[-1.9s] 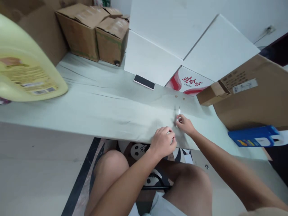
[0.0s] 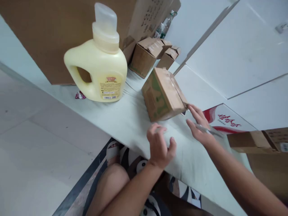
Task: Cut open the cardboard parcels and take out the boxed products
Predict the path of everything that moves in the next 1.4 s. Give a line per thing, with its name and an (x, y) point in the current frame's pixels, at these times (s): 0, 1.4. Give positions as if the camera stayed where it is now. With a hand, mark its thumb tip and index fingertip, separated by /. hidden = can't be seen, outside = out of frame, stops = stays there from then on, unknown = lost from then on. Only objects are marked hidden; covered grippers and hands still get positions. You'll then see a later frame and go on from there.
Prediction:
white utility knife: (207, 130) outside
taped cardboard parcel with green print: (163, 94) (232, 171)
left hand: (171, 138)/(167, 129) (221, 181)/(216, 169)
right hand: (186, 119)/(186, 105) outside

